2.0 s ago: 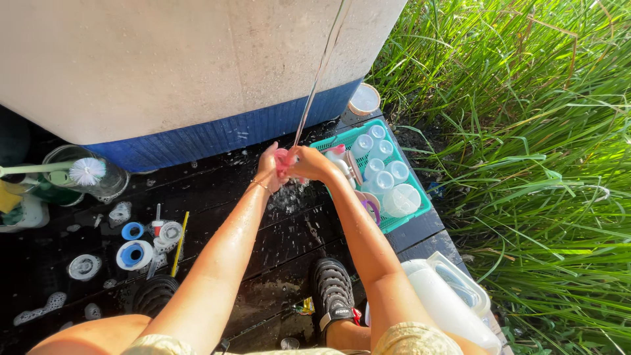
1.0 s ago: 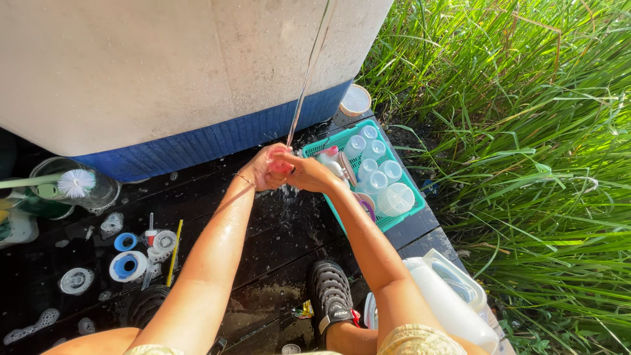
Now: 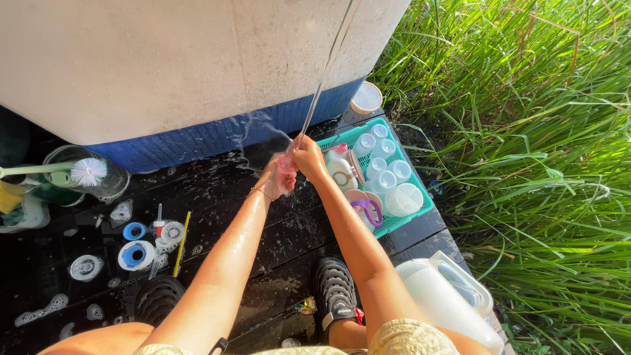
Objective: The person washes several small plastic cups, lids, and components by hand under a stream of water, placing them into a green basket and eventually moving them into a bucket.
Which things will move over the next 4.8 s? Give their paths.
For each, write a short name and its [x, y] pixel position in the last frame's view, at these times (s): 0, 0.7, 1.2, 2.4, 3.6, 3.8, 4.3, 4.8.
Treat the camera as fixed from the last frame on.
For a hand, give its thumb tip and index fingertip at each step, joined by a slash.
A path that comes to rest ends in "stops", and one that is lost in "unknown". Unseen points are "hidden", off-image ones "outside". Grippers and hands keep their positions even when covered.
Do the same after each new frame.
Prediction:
left hand: [288, 151]/[293, 164] [282, 150]/[298, 152] [292, 164]/[287, 157] [300, 169]/[300, 158] [298, 138]/[295, 153] [302, 143]/[298, 155] [290, 157]/[294, 162] [304, 172]/[306, 177]
right hand: [291, 150]/[291, 148] [291, 166]/[289, 165] [290, 152]/[296, 150] [298, 167]/[287, 167] [363, 137]/[360, 135] [360, 150]/[365, 143] [360, 155]/[361, 153] [363, 156]/[362, 158]

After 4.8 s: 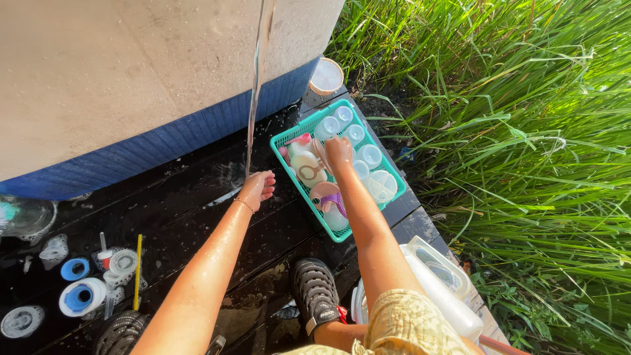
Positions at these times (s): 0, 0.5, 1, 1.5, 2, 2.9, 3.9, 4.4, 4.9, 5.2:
blue bottle ring: [75, 269] [75, 269] [75, 269] [75, 269] [75, 269] [75, 269] [83, 266] [204, 190] [245, 175] [251, 172]
clear bottle nipple: hidden hidden [269, 179] hidden hidden hidden [158, 230] [246, 135] [239, 146] [246, 141]
clear baby bottle: [326, 128] [326, 126] [340, 127] [325, 126] stops
clear baby bottle: [346, 159] [346, 159] [346, 159] [346, 159] [336, 144] stops
left hand: [270, 172]/[272, 176] [262, 170]/[265, 173] [262, 172]/[262, 174] [261, 168]/[265, 172] [262, 162]/[264, 165] [135, 235]/[129, 233] [101, 253]/[95, 251] [211, 172]/[212, 165] [242, 145]/[253, 146] [246, 145]/[254, 146]
right hand: [332, 146]/[331, 147] [320, 136]/[324, 111] [339, 139]/[332, 123] [326, 133]/[336, 109] [338, 150]/[342, 135] [199, 199]/[193, 201] [162, 226]/[164, 224] [250, 131]/[244, 125] [239, 145]/[231, 143] [247, 145]/[242, 140]

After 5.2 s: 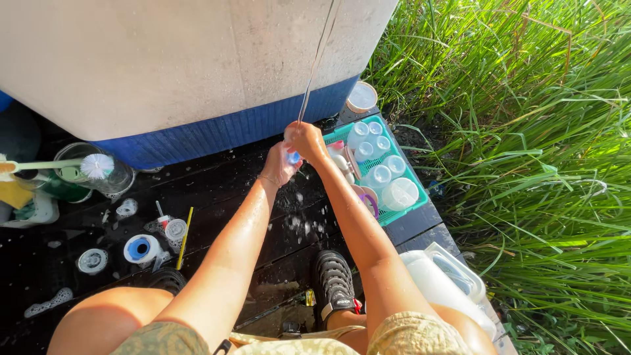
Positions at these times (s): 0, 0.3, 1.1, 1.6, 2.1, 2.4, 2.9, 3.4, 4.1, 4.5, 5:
left hand: [289, 139]/[294, 142] [290, 141]/[298, 147] [284, 146]/[290, 153] [281, 141]/[295, 145] [291, 150]/[288, 148] [296, 157]/[291, 143] [301, 160]/[297, 149] [298, 163]/[295, 151] [287, 150]/[286, 136] [280, 155]/[286, 157] [286, 157]/[289, 161]
right hand: [291, 136]/[288, 132] [293, 142]/[286, 131] [294, 179]/[275, 160] [289, 150]/[291, 143] [297, 142]/[291, 142] [286, 145]/[288, 135] [300, 143]/[299, 142] [296, 157]/[287, 158] [295, 142]/[287, 153] [275, 157]/[274, 157] [370, 155]/[365, 151]

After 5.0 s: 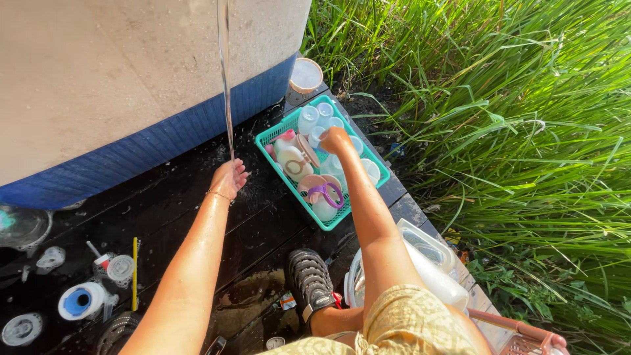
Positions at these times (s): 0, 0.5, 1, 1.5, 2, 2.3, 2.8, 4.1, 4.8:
blue bottle ring: [78, 301] [78, 301] [78, 301] [78, 301] [78, 301] [78, 301] [78, 301] [76, 293] [167, 226]
clear bottle nipple: [51, 257] [51, 257] [51, 257] [51, 257] [51, 257] [51, 257] [51, 257] [49, 279] [77, 257]
left hand: [237, 160]/[241, 163] [231, 166]/[235, 169] [241, 164]/[243, 166] [246, 159]/[247, 162] [242, 164]/[246, 166] [245, 160]/[247, 163] [209, 169]/[203, 175] [69, 267]/[73, 271] [97, 238]/[95, 240]
right hand: [325, 142]/[320, 138] [329, 140]/[328, 138] [341, 131]/[339, 114] [338, 137]/[338, 118] [337, 134]/[337, 120] [332, 130]/[331, 110] [224, 152]/[221, 154] [103, 281]/[104, 277] [183, 217]/[191, 215]

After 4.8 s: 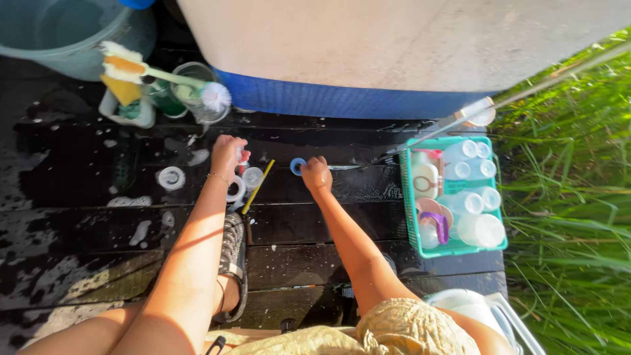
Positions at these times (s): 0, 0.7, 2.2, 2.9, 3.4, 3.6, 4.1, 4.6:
blue bottle ring: [298, 167] [317, 183] [384, 155] [390, 145] [392, 152] [389, 156] [392, 144] [384, 141]
left hand: [242, 142]/[237, 143] [375, 146]/[379, 146] [371, 135]/[381, 148] [373, 123]/[381, 141] [385, 130]/[389, 146] [385, 133]/[385, 151] [381, 130]/[390, 139] [380, 139]/[378, 132]
right hand: [303, 165]/[309, 167] [384, 152]/[388, 154] [394, 164]/[384, 153] [392, 165]/[391, 142] [393, 166]/[386, 145] [399, 177]/[385, 150] [389, 144]/[394, 134] [393, 139]/[391, 137]

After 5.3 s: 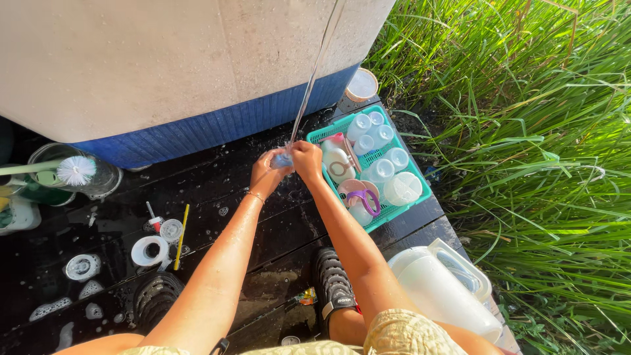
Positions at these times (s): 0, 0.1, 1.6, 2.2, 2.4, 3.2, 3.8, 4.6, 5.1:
blue bottle ring: [282, 160] [282, 161] hidden [378, 129] [391, 117] hidden hidden hidden hidden
translucent pinkish baby bottle: [376, 119] [376, 119] [376, 119] [376, 119] [376, 119] [376, 119] [389, 125] [284, 166] [279, 168]
left hand: [293, 166]/[284, 152] [293, 169]/[283, 154] [271, 150]/[278, 151] [289, 152]/[283, 157] [298, 152]/[296, 150] [293, 157]/[292, 162] [282, 162]/[282, 165] [273, 146]/[285, 153] [266, 161]/[280, 160]
right hand: [292, 147]/[291, 150] [294, 154]/[292, 158] [266, 158]/[271, 157] [379, 126]/[378, 120] [405, 108]/[396, 106] [379, 127]/[378, 104] [394, 124]/[401, 108] [358, 147]/[358, 146] [369, 155]/[369, 155]

